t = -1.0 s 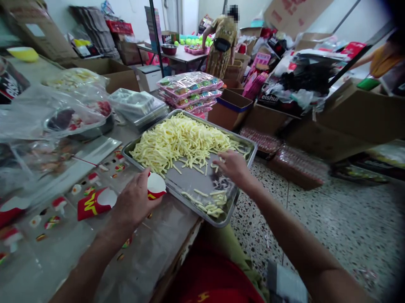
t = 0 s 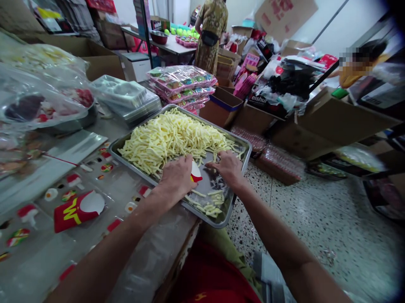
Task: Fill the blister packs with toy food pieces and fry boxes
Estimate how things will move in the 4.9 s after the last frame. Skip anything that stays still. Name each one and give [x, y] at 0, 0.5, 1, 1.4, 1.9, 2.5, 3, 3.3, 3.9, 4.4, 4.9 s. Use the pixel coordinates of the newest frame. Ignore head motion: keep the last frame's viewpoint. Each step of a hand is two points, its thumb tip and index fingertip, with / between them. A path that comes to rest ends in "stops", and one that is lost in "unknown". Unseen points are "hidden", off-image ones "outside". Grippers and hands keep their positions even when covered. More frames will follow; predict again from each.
red fry box with yellow W: [195, 174] [196, 179] [199, 186] [188, 177] [166, 176] [165, 166] [185, 177] [198, 184] [193, 185] [179, 179] [170, 183]
left hand: [193, 182]/[189, 163] [199, 189]/[192, 170] [199, 191]/[200, 170] [197, 183]/[189, 160] [179, 185]/[166, 161] [176, 176]/[165, 150] [189, 185]/[182, 159] [199, 191]/[196, 171] [194, 188]/[192, 166] [188, 184]/[177, 161] [174, 189]/[165, 167]
right hand: [210, 162]/[218, 157] [207, 162]/[205, 162] [204, 188]/[195, 193] [201, 166]/[196, 162] [207, 165]/[199, 162] [199, 157]/[210, 162] [211, 162]/[213, 163] [202, 179]/[204, 183] [196, 186]/[192, 193] [197, 163]/[195, 167] [171, 186]/[169, 188]

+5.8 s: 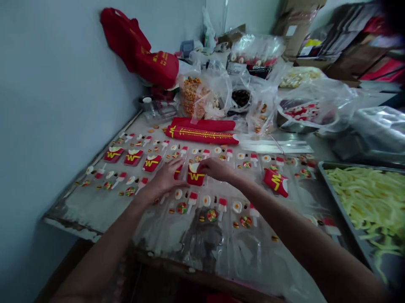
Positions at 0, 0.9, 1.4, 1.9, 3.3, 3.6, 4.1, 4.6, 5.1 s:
red fry box with yellow W: [276, 182] [277, 173] [301, 185] [316, 194] [310, 206] [308, 210] [318, 221] [319, 210] [330, 221]
red fry box with yellow W: hidden hidden hidden hidden hidden [293, 204] [272, 176] stops
left hand: [190, 182]/[186, 160] [279, 188]/[294, 170] [304, 196]/[324, 180] [321, 204]/[333, 194] [327, 227]/[336, 213] [322, 224]/[328, 212] [327, 225]/[362, 207] [332, 225]/[360, 199] [350, 241]/[381, 211]
right hand: [203, 170]/[199, 172] [287, 179]/[282, 181] [320, 193]/[313, 197] [332, 211]/[325, 212] [343, 217]/[335, 219] [358, 222]/[351, 224] [365, 235]/[353, 233] outside/[404, 260] outside

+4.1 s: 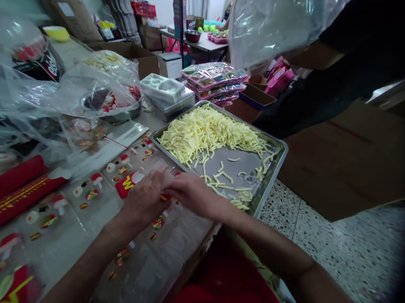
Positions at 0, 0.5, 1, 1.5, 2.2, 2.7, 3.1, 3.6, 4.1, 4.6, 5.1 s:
red fry box with yellow W: [165, 194] [160, 185] [168, 187] [198, 171] [208, 151] [178, 163] [197, 168] [211, 175] [210, 148] [204, 147] [188, 151]
left hand: [165, 194]/[165, 167] [166, 192]/[161, 162] [176, 193]/[170, 162] [202, 181]/[200, 152] [213, 159]/[208, 132] [189, 173]/[180, 144] [202, 178]/[196, 147] [213, 186]/[212, 158] [213, 154]/[209, 129] [218, 147]/[204, 123] [201, 159]/[189, 136]
right hand: [173, 186]/[171, 189] [209, 162]/[210, 164] [213, 157]/[212, 157] [228, 164]/[227, 167] [220, 147]/[215, 144] [224, 188]/[212, 183] [226, 175]/[221, 173] [226, 169]/[224, 166] [215, 145]/[209, 146] [208, 142]/[205, 144] [245, 189]/[243, 192]

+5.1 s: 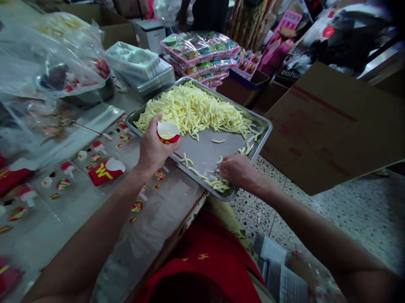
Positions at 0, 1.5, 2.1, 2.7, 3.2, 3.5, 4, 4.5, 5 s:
red fry box with yellow W: [168, 134] [154, 176] [52, 226] [60, 228] [39, 231] stops
red fry box with yellow W: [106, 172] [106, 172] [106, 172] [106, 172] [81, 184] [135, 176] [156, 167] [164, 162] [142, 163]
left hand: [179, 142]/[164, 117] [156, 182]/[131, 158] [38, 257]/outside [48, 252]/[33, 231] [78, 195]/[48, 169] [133, 181]/[118, 157] [160, 172]/[144, 143] [171, 168]/[157, 138] [158, 167]/[138, 136]
right hand: [226, 170]/[225, 173] [144, 180]/[135, 184] [16, 246]/[32, 239] [37, 223]/[35, 219] [83, 184]/[71, 174] [153, 160]/[150, 160] [192, 135]/[188, 123] [204, 147]/[198, 139] [194, 153]/[192, 155]

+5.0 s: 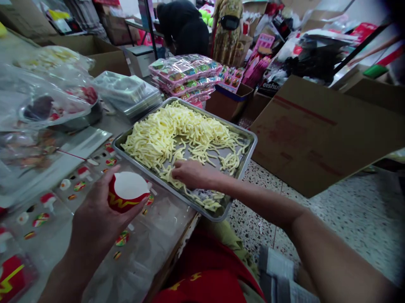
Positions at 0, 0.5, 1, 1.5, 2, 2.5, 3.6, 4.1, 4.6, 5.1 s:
red fry box with yellow W: [127, 191] [140, 191] [141, 187] [167, 189] [164, 188] [165, 186] [185, 165] [171, 160] [159, 173] [173, 174]
left hand: [143, 195]/[121, 166] [152, 196]/[133, 167] [153, 192]/[135, 164] [172, 198]/[161, 168] [172, 195]/[161, 167] [171, 194]/[162, 165] [193, 178]/[186, 151] [180, 171]/[168, 147] [168, 185]/[155, 160] [176, 189]/[171, 159]
right hand: [183, 173]/[182, 174] [214, 159]/[211, 152] [205, 178]/[214, 179] [209, 172]/[212, 175] [214, 170]/[212, 166] [207, 174]/[201, 169] [188, 168]/[184, 174] [199, 178]/[202, 173] [193, 179]/[195, 180] [196, 172]/[198, 172]

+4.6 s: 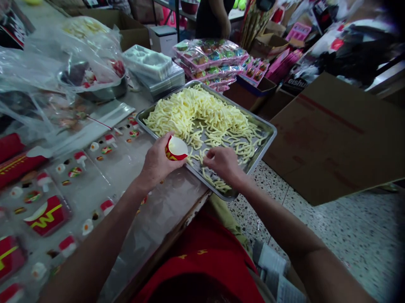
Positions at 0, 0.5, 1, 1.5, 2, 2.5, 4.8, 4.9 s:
red fry box with yellow W: [177, 149] [188, 152] [208, 133] [194, 136] [194, 154] [174, 160] [92, 193] [92, 193]
left hand: [186, 159]/[177, 134] [192, 164]/[190, 136] [213, 143]/[212, 119] [203, 148]/[195, 123] [197, 165]/[196, 138] [183, 164]/[171, 140] [2, 199]/outside outside
right hand: [208, 159]/[209, 161] [213, 152]/[214, 153] [213, 133]/[207, 132] [236, 157]/[236, 158] [224, 162]/[222, 163] [173, 163]/[170, 167] [28, 157]/[49, 162] [10, 156]/[36, 159]

